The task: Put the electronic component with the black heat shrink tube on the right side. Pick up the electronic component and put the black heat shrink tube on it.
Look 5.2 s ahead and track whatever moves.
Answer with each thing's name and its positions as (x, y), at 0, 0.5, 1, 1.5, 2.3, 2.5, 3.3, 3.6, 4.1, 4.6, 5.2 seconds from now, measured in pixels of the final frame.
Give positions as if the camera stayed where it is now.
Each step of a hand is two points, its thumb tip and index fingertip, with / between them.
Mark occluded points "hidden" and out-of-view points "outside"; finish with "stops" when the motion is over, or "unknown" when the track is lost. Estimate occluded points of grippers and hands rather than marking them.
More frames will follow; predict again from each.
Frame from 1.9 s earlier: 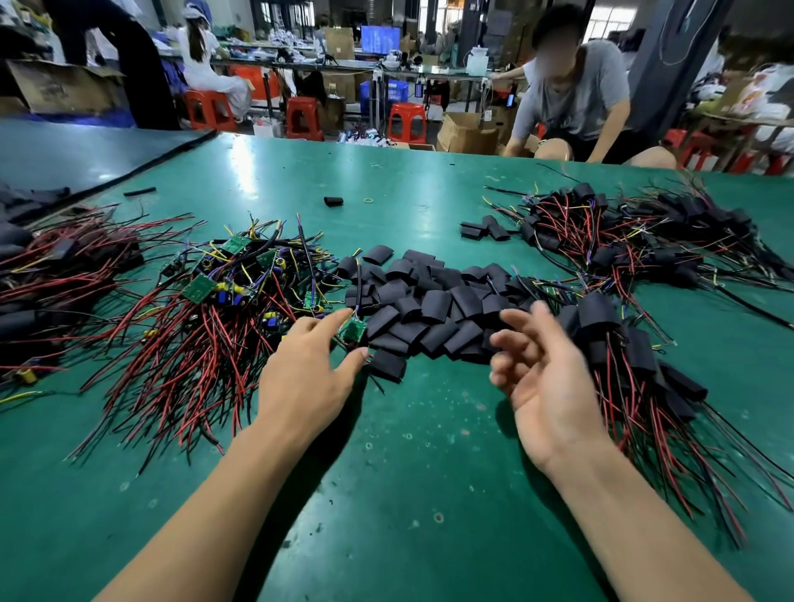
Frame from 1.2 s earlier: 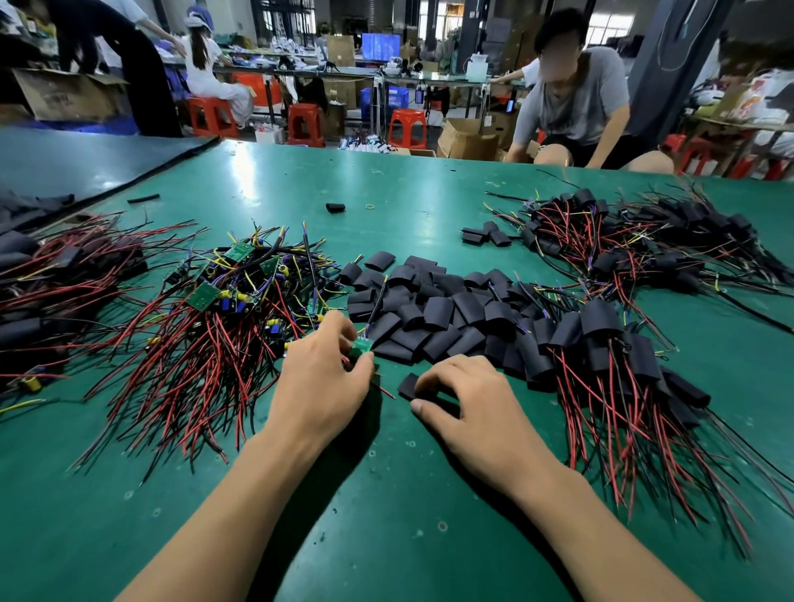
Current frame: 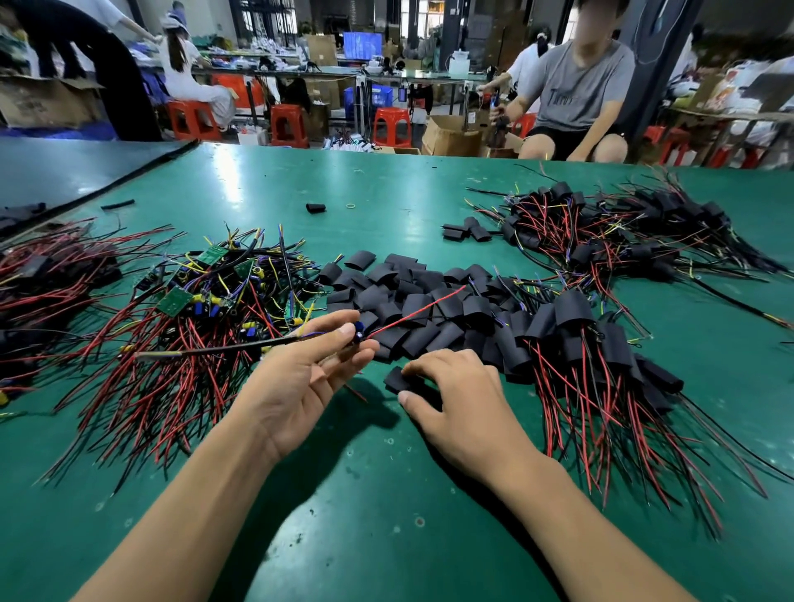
small circuit board with wires: (351, 333) (311, 339) (311, 337) (315, 339) (331, 344) (347, 337) (403, 332) (400, 329) (400, 333) (405, 335) (409, 340)
black heat shrink tube: (409, 386) (460, 338) (451, 329) (449, 328) (442, 332) (440, 326) (437, 328) (435, 328) (432, 330) (433, 331) (422, 339)
left hand: (352, 335)/(356, 316) (309, 328)/(314, 332) (308, 326)/(312, 328) (314, 329)/(316, 327) (331, 332)/(326, 333) (348, 325)/(349, 331) (392, 344)/(403, 329) (389, 338)/(400, 332) (392, 342)/(401, 329) (400, 345)/(404, 329) (401, 352)/(402, 339)
right hand: (400, 390)/(402, 370) (453, 352)/(456, 324) (448, 342)/(465, 310) (446, 341)/(465, 309) (448, 342)/(472, 300) (450, 336)/(465, 299) (447, 334)/(441, 309) (437, 341)/(443, 309) (436, 341)/(438, 315) (435, 340)/(435, 313) (427, 344)/(427, 323)

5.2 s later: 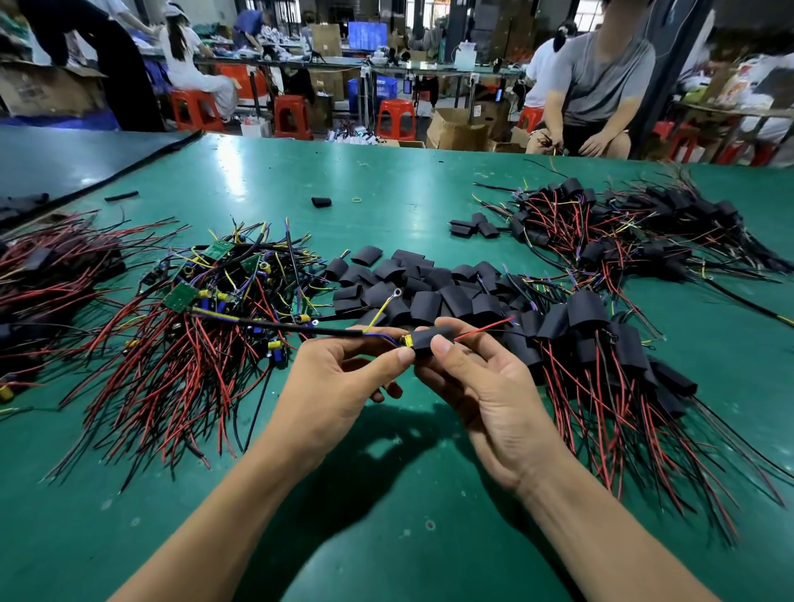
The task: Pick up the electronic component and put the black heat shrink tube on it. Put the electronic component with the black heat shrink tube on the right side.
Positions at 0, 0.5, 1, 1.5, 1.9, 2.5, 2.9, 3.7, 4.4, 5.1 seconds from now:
small circuit board with wires: (419, 341) (414, 342) (420, 351) (417, 352) (419, 361) hidden hidden hidden hidden hidden
black heat shrink tube: (432, 340) (427, 342) (426, 349) (419, 350) (420, 361) (588, 311) stops
small circuit board with wires: hidden hidden hidden hidden (299, 325) (300, 331) (309, 334) (350, 378) (388, 371) (387, 382)
left hand: (411, 354)/(412, 340) (406, 354)/(409, 340) (403, 356)/(412, 357) (400, 355)/(407, 361) (404, 359)/(412, 357) (330, 342)/(312, 314) (323, 347)/(315, 333) (377, 358)/(340, 363) (371, 362)/(354, 354) (397, 371)/(383, 376)
right hand: (438, 346)/(437, 324) (433, 348)/(424, 328) (418, 352)/(408, 343) (430, 346)/(402, 347) (423, 357)/(401, 365) (576, 310)/(551, 329) (477, 317)/(458, 331) (445, 369)/(456, 325) (427, 383)/(431, 353) (426, 381)/(429, 367)

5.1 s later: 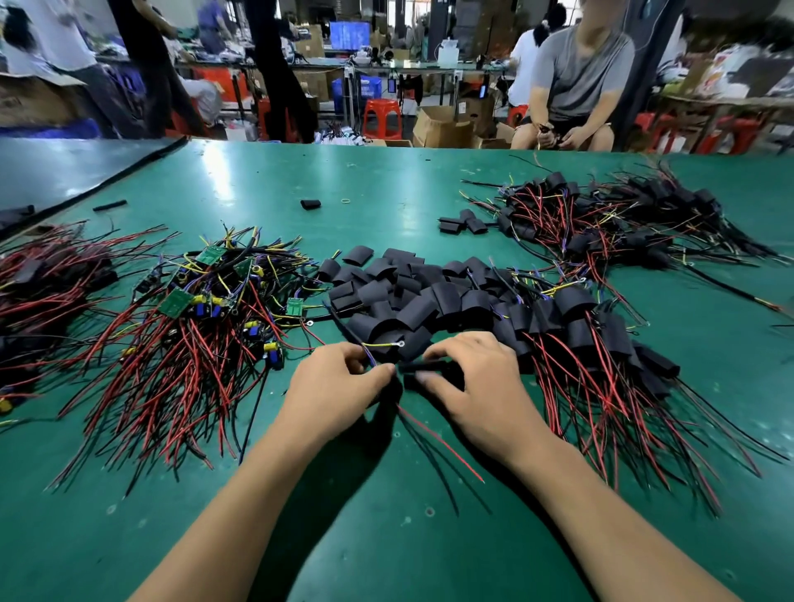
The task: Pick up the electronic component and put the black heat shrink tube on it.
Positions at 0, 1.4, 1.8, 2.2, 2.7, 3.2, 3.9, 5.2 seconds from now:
small circuit board with wires: (383, 376) (316, 325) (326, 327) (338, 330) (341, 337) (352, 332) (399, 332) (404, 341)
black heat shrink tube: (426, 366) (469, 316) (483, 306) (485, 304) (492, 304) (462, 321) (442, 332) (430, 340)
left hand: (392, 366)/(379, 372) (312, 320)/(309, 323) (323, 321)/(319, 322) (334, 325)/(334, 328) (337, 331)/(335, 335) (347, 320)/(349, 324) (387, 341)/(399, 335) (402, 353)/(401, 341)
right hand: (421, 374)/(423, 361) (476, 309)/(472, 308) (493, 300)/(494, 309) (494, 299)/(494, 306) (503, 294)/(497, 299) (463, 320)/(462, 309) (438, 332)/(440, 319) (430, 333)/(418, 329)

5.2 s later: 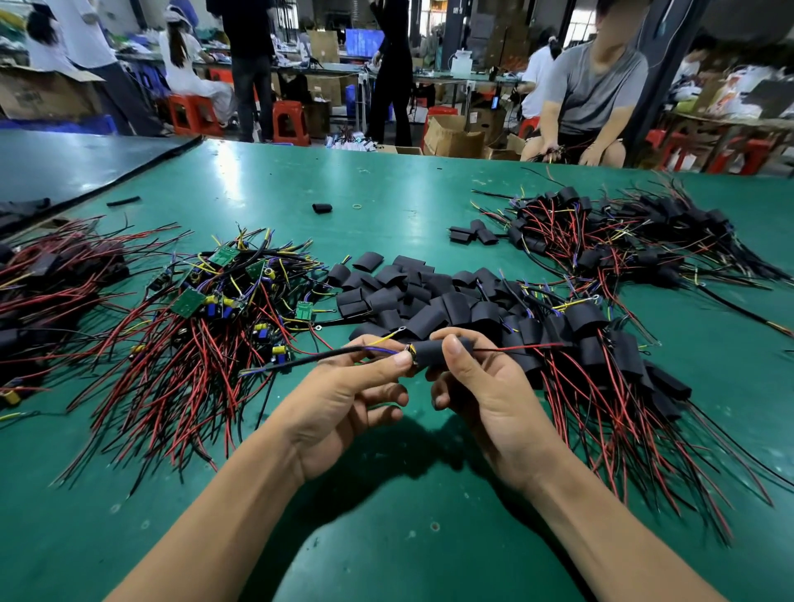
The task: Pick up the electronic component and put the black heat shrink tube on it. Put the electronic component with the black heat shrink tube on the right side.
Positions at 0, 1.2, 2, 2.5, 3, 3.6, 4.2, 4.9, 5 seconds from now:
black heat shrink tube: (440, 351) (594, 314) stops
small circuit board with wires: hidden hidden hidden hidden (309, 351) (316, 324) (304, 326) (412, 381) (419, 389)
black heat shrink tube: (470, 393) (470, 393) (464, 388) (452, 392) (452, 394) (450, 394) (449, 393) (457, 390) (461, 388)
left hand: (414, 364)/(413, 352) (332, 346)/(331, 333) (298, 348)/(296, 339) (294, 362)/(293, 341) (320, 353)/(299, 336) (328, 328)/(314, 317) (318, 327)/(306, 310) (417, 368)/(386, 356) (427, 374)/(393, 364)
right hand: (444, 346)/(430, 340) (588, 301)/(543, 317) (439, 388)/(458, 361) (430, 395)/(441, 363) (430, 395)/(439, 363) (428, 399)/(436, 371) (428, 398)/(436, 371) (434, 395)/(444, 368) (436, 393)/(445, 367)

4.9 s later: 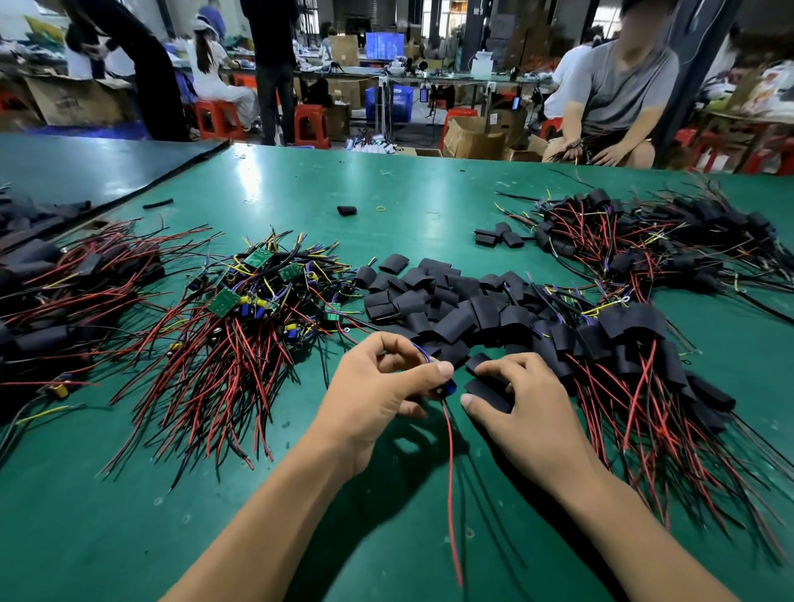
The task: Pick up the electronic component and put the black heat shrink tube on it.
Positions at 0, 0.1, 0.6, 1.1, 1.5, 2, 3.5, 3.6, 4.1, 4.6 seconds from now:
small circuit board with wires: (444, 385) (452, 393) (455, 373) (412, 345) (353, 328) (356, 328) (402, 333) (418, 339) (437, 337) (442, 340)
black heat shrink tube: (488, 395) (492, 393) (497, 392) (503, 373) (513, 358) (505, 354) (491, 348) (499, 342) (486, 337) (486, 338)
left hand: (450, 372)/(418, 358) (460, 378)/(425, 367) (447, 372)/(418, 357) (403, 332)/(400, 329) (343, 318)/(335, 324) (345, 319)/(339, 323) (388, 328)/(387, 329) (405, 338)/(403, 337) (423, 350)/(428, 342) (427, 356)/(436, 351)
right hand: (463, 399)/(473, 372) (466, 397)/(474, 371) (470, 395)/(503, 371) (479, 380)/(499, 354) (492, 362)/(517, 330) (486, 361)/(516, 323) (477, 359)/(513, 309) (500, 349)/(528, 300) (496, 353)/(500, 311) (487, 356)/(493, 316)

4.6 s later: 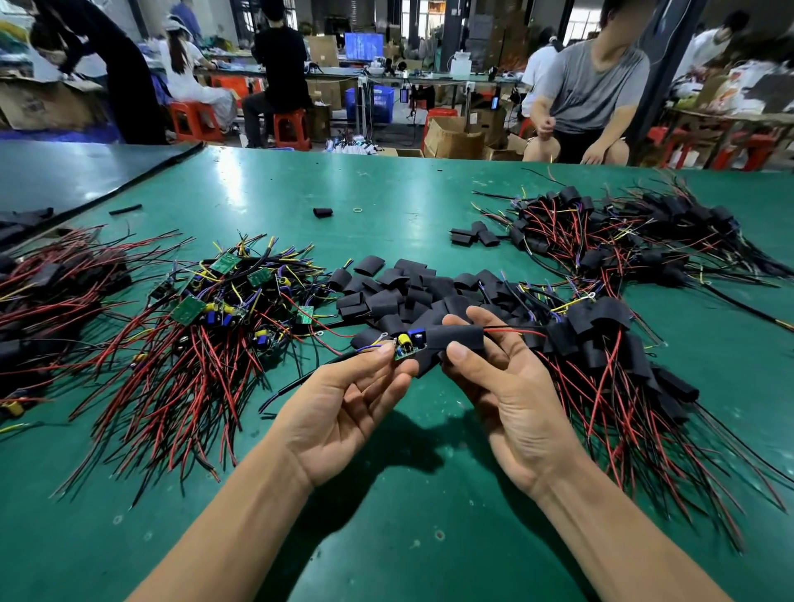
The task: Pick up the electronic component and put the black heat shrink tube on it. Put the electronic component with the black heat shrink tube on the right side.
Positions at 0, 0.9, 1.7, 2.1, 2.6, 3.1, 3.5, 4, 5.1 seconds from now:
black heat shrink tube: (454, 339) (439, 350) (443, 351) (433, 352) (424, 359) (560, 302) (572, 323) stops
left hand: (394, 359)/(403, 354) (405, 359)/(411, 357) (408, 342)/(418, 351) (416, 349)/(409, 353) (400, 353)/(416, 334) (383, 358)/(389, 363) (321, 347)/(314, 338) (323, 348)/(305, 316) (407, 358)/(391, 378)
right hand: (453, 357)/(462, 316) (441, 368)/(443, 328) (445, 357)/(433, 351) (443, 360)/(432, 356) (439, 366)/(419, 346) (597, 303)/(538, 305) (508, 324)/(492, 327) (442, 373)/(440, 374) (415, 378)/(406, 371)

